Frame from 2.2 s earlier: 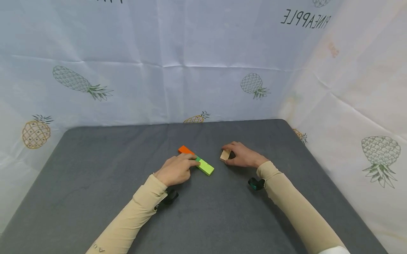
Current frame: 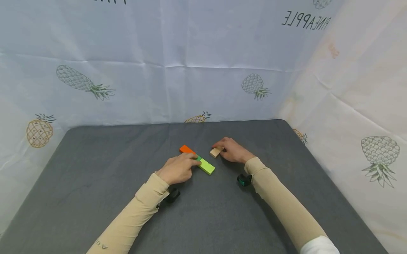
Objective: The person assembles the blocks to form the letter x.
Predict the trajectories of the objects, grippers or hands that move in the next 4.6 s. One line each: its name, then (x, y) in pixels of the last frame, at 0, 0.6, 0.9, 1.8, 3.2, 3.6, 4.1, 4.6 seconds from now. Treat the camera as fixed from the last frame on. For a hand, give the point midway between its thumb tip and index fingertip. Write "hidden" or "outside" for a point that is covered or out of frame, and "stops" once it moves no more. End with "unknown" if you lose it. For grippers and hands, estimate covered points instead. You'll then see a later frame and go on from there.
plain wooden block: (216, 151) (211, 150) (209, 151) (206, 150) (201, 152) stops
right hand: (216, 151) (211, 150) (208, 150) (206, 150) (201, 151) (201, 152) (201, 152) (199, 147)

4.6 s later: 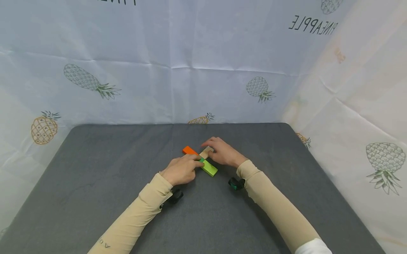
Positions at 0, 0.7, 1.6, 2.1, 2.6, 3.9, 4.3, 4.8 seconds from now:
left hand: (198, 168) (198, 169) (199, 169) (199, 170) (188, 159) (184, 168) (189, 171) (186, 176)
right hand: (204, 149) (202, 158) (200, 158) (200, 158) (200, 160) (198, 162) stops

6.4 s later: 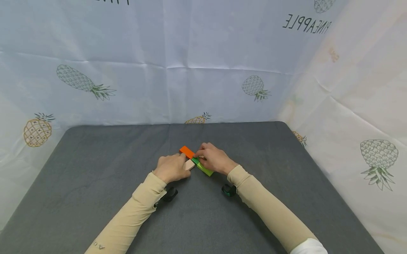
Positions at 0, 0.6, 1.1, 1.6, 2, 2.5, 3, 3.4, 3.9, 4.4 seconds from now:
left hand: (184, 172) (186, 171) (187, 171) (187, 171) (187, 171) (186, 171) (187, 171) (187, 172) (188, 173) (178, 152)

